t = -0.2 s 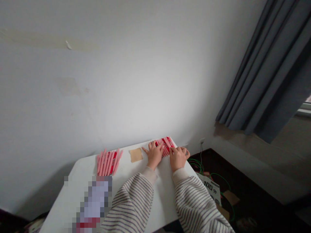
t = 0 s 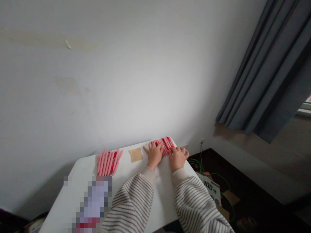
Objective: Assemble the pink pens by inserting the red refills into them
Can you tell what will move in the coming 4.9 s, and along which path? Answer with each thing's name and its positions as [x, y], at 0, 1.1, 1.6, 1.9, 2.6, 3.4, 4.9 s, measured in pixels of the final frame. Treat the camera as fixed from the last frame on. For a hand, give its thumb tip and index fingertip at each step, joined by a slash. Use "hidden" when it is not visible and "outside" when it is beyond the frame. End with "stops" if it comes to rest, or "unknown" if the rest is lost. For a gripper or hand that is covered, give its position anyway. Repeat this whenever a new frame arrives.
pink pen: [118, 161] [118, 161] [118, 161] [118, 161] [118, 161] [119, 162] [139, 160]
left hand: [162, 147]/[163, 142] [157, 152]/[157, 147] [143, 159]/[143, 154] [132, 165]/[132, 160] [122, 166]/[119, 163] [120, 164]/[122, 160] [135, 162]/[136, 159]
right hand: [171, 150]/[170, 149] [171, 151]/[170, 149] [159, 153]/[158, 150] [145, 159]/[143, 156] [145, 161]/[143, 160] [145, 161]/[143, 160] [149, 156]/[146, 155]

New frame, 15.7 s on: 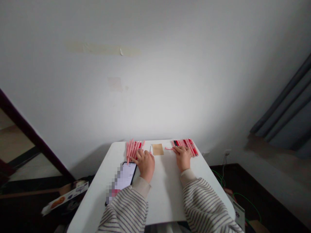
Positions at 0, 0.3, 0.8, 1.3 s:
pink pen: [174, 149] [174, 149] [171, 151] [165, 155]
left hand: [150, 154]/[148, 155] [150, 154]/[147, 155] [156, 156]/[155, 154] [159, 158]/[158, 156]
right hand: [175, 148]/[173, 148] [175, 147]/[173, 148] [172, 150]/[170, 150] [168, 154]/[166, 153]

